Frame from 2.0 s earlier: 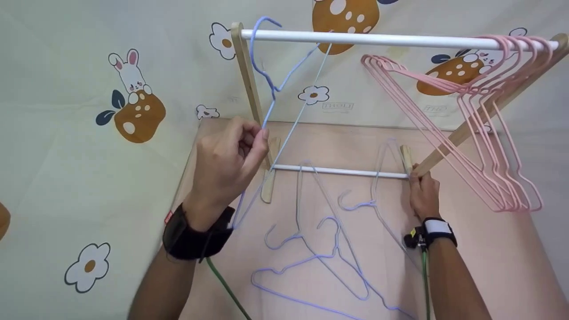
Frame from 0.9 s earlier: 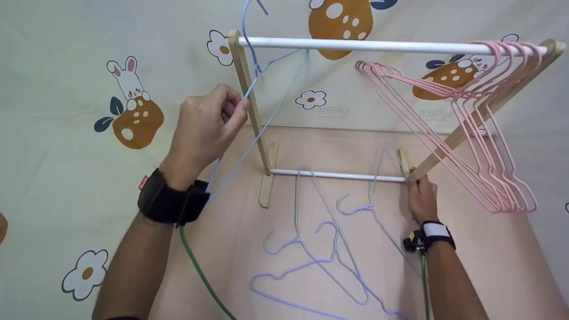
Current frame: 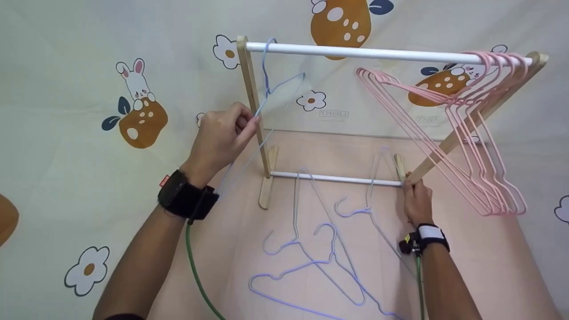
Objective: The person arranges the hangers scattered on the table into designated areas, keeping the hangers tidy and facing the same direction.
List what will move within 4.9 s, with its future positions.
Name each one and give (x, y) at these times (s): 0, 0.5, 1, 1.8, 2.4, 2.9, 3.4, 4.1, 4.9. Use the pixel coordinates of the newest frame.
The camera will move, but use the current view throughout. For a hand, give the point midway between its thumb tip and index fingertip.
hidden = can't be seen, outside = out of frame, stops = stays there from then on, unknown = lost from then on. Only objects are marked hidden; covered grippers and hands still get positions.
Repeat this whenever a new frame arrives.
left hand: (251, 122) (244, 133) (226, 151) (220, 153) (219, 155) (219, 162) (278, 201) (293, 242) (296, 244)

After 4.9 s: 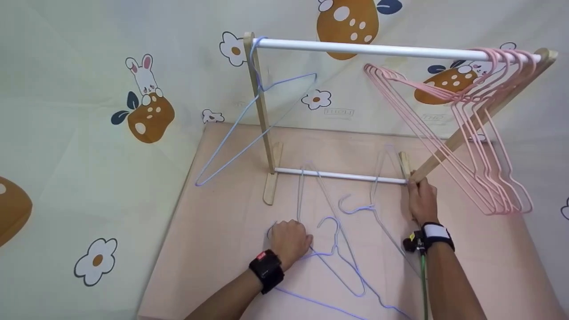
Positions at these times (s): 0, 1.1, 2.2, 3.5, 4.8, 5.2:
blue wire hanger: (320, 233) (320, 219) (295, 196) (275, 135) (263, 116) (262, 120)
left hand: (298, 240) (298, 223) (294, 191) (265, 125) (256, 100) (256, 105)

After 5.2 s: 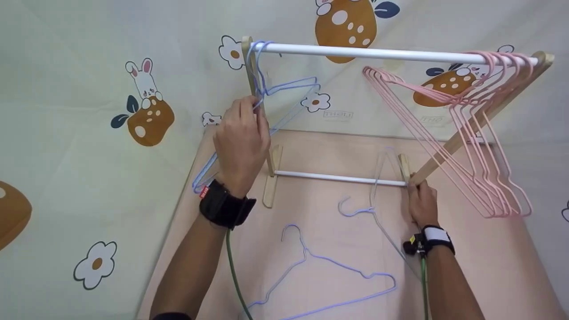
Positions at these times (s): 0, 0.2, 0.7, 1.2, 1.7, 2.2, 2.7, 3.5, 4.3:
blue wire hanger: (261, 123) (263, 122) (263, 120) (265, 118) (271, 112) stops
left hand: (254, 109) (254, 110) (251, 109) (249, 111) (273, 127) (318, 157) (354, 190) (377, 215) (362, 212)

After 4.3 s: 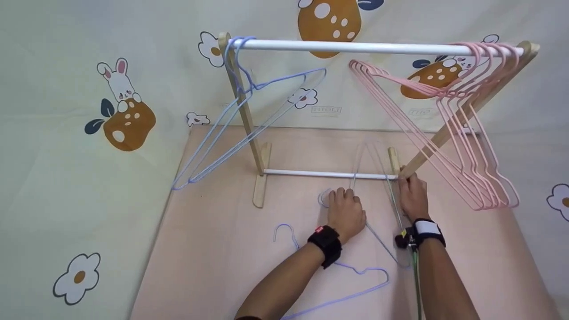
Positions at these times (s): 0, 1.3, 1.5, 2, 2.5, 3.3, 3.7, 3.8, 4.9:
blue wire hanger: (374, 205) (355, 193) (356, 193) (347, 195) (340, 195) (329, 190) (321, 184) (318, 182) (277, 151)
left hand: (353, 208) (338, 200) (338, 200) (327, 191) (317, 188) (309, 183) (306, 175) (304, 173) (275, 139)

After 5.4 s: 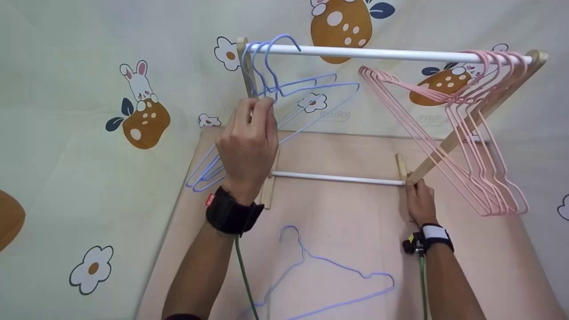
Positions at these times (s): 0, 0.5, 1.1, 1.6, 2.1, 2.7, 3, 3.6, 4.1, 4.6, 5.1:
blue wire hanger: (278, 123) (269, 115) (273, 121) (281, 116) (284, 110) stops
blue wire hanger: (312, 283) (312, 283) (312, 283) (312, 283) (312, 283) (312, 283) (312, 283) (312, 283) (313, 281) (309, 281) (299, 273)
left hand: (268, 107) (262, 96) (265, 103) (264, 109) (262, 110) (290, 141) (306, 171) (313, 230) (299, 248) (298, 244) (301, 239)

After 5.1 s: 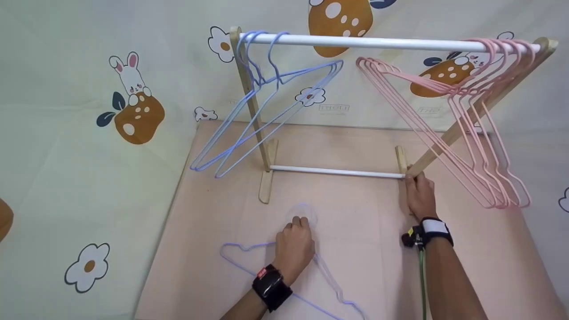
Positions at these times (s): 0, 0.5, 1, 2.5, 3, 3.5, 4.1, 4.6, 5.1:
blue wire hanger: (298, 269) (295, 253) (306, 248) (301, 218) (298, 187) (291, 149) (286, 109) (289, 109) (291, 114)
left hand: (300, 234) (309, 229) (322, 231) (306, 210) (303, 179) (300, 130) (296, 84) (296, 87) (298, 93)

